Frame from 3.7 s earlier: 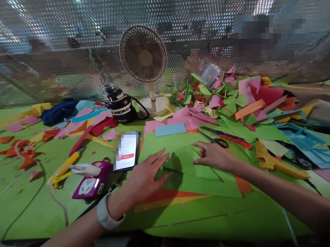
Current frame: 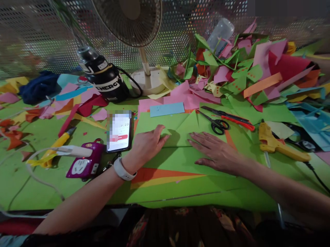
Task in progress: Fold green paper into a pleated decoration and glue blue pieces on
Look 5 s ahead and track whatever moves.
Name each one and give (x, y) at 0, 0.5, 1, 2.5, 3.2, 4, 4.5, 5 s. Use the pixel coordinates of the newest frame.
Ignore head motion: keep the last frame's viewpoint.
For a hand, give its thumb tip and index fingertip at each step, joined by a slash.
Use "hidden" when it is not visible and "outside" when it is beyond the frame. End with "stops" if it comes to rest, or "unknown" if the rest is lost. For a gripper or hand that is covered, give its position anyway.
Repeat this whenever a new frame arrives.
folded green paper: (183, 134) (186, 132) (187, 130) (188, 129) (188, 128) (189, 128) (190, 133) (188, 132)
left hand: (167, 135)/(162, 129) (183, 174)/(187, 142) (183, 174)/(187, 140) (184, 175)/(190, 141) (183, 173)/(187, 139) unknown
right hand: (196, 163)/(187, 141) (197, 159)/(189, 138) (199, 154)/(192, 135) (198, 136)/(204, 144) (197, 137)/(204, 143) (198, 137)/(202, 139) (202, 139)/(206, 139) (199, 140)/(201, 136)

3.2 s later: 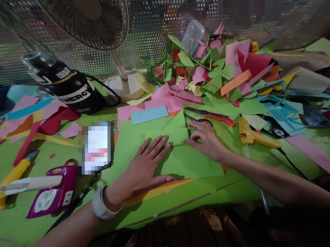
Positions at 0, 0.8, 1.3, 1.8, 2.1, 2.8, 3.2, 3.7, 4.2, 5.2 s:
folded green paper: (173, 132) (174, 131) (175, 137) (174, 136) (173, 136) (174, 136) (175, 134) (174, 134) (170, 140) (170, 140)
right hand: (183, 140)/(191, 144) (184, 140)/(189, 141) (188, 141)/(192, 140) (186, 143)/(187, 138) (187, 142)/(187, 139) (189, 137)/(187, 139) (181, 177)/(171, 152) (187, 176)/(175, 150) (196, 165)/(188, 145) (191, 147)/(207, 151)

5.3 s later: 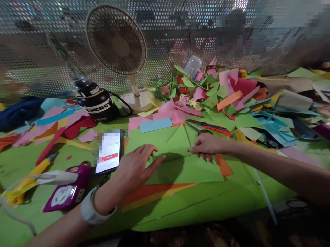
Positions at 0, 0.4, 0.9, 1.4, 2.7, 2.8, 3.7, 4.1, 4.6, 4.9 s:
folded green paper: (174, 145) (175, 143) (172, 145) (167, 140) (158, 129) (160, 130) (160, 133) stops
red and black utility knife: (213, 128) (213, 128) (213, 128) (213, 128) (207, 123) (209, 123) (190, 135) (189, 137) (186, 139) (184, 140)
left hand: (163, 157)/(157, 153) (178, 158)/(164, 168) (161, 163)/(141, 174) (160, 151)/(145, 160) (141, 137)/(143, 137) (143, 139)/(144, 138) (164, 169)/(164, 141) unknown
right hand: (185, 154)/(199, 157) (176, 161)/(191, 158) (179, 158)/(188, 157) (179, 152)/(183, 146) (212, 129)/(208, 126) (214, 128)/(210, 125) (192, 137)/(184, 133) (191, 138)/(182, 135) (188, 141)/(180, 137) (185, 141)/(178, 138)

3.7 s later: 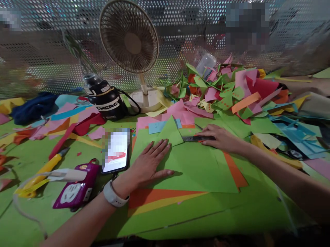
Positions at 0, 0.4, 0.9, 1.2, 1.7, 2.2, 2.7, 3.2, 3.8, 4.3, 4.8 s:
red and black utility knife: (201, 139) (199, 141) (197, 143) (194, 143) (193, 145) (190, 146) (185, 149) (181, 150) (175, 151) (173, 151) (171, 153)
right hand: (203, 141)/(194, 136) (201, 142)/(191, 138) (198, 144)/(190, 140) (195, 145)/(187, 140) (196, 147)/(187, 142) (190, 147)/(183, 144) (188, 150)/(180, 146) (183, 152)/(176, 149) (178, 153)/(171, 150) (177, 154)/(171, 149) (176, 156)/(169, 151)

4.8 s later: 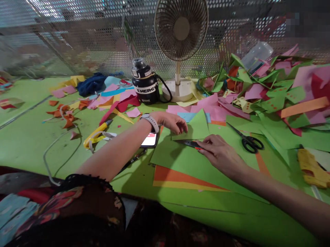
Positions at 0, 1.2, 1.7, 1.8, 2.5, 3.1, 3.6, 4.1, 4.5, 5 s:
folded green paper: (196, 128) (202, 129) (205, 126) (201, 130) (205, 130) (206, 117) (214, 126) (213, 135) (210, 141) (209, 134)
red and black utility knife: (197, 145) (224, 165) (224, 165) (224, 165) (224, 165) (224, 165) (257, 138) (260, 138) (262, 138) (265, 138)
green paper offcut strip: hidden (229, 129) (250, 133) (269, 138) (292, 137) hidden hidden hidden hidden hidden
left hand: (178, 136)/(187, 135) (187, 140)/(189, 127) (210, 136)/(203, 120) (199, 130)/(192, 122) (204, 131)/(202, 132) (184, 123)/(186, 121) (188, 131)/(198, 125) (194, 137)/(201, 132) (189, 133)/(193, 131) (197, 141)/(206, 134)
right hand: (201, 149)/(194, 143) (222, 139)/(213, 128) (244, 134)/(244, 140) (262, 130)/(264, 135) (215, 125)/(206, 127) (246, 144)/(239, 138) (261, 142)/(250, 136) (241, 145)/(224, 131) (240, 141)/(225, 128) (223, 144)/(210, 140)

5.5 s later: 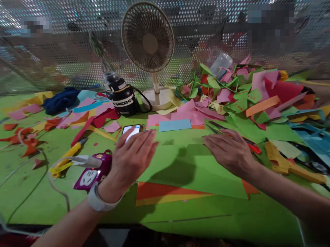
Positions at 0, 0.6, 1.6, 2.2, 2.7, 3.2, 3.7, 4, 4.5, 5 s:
folded green paper: (179, 139) (192, 143) (179, 144) (177, 143) (176, 142) (177, 142) (182, 143) (182, 142) (182, 142) (179, 142)
left hand: (154, 143)/(160, 134) (172, 154)/(175, 155) (163, 151)/(160, 155) (198, 194)/(191, 153) (200, 191)/(188, 150) (200, 192)/(186, 151) (199, 189)/(187, 150) (199, 189)/(186, 152) (198, 186)/(187, 151) (198, 187)/(185, 151)
right hand: (213, 144)/(201, 141) (223, 145)/(216, 145) (191, 152)/(193, 154) (192, 151)/(193, 153) (190, 151)/(193, 153) (190, 151)/(193, 153) (206, 149)/(209, 152) (197, 155)/(190, 144) (184, 175)/(184, 153) (186, 174)/(185, 153)

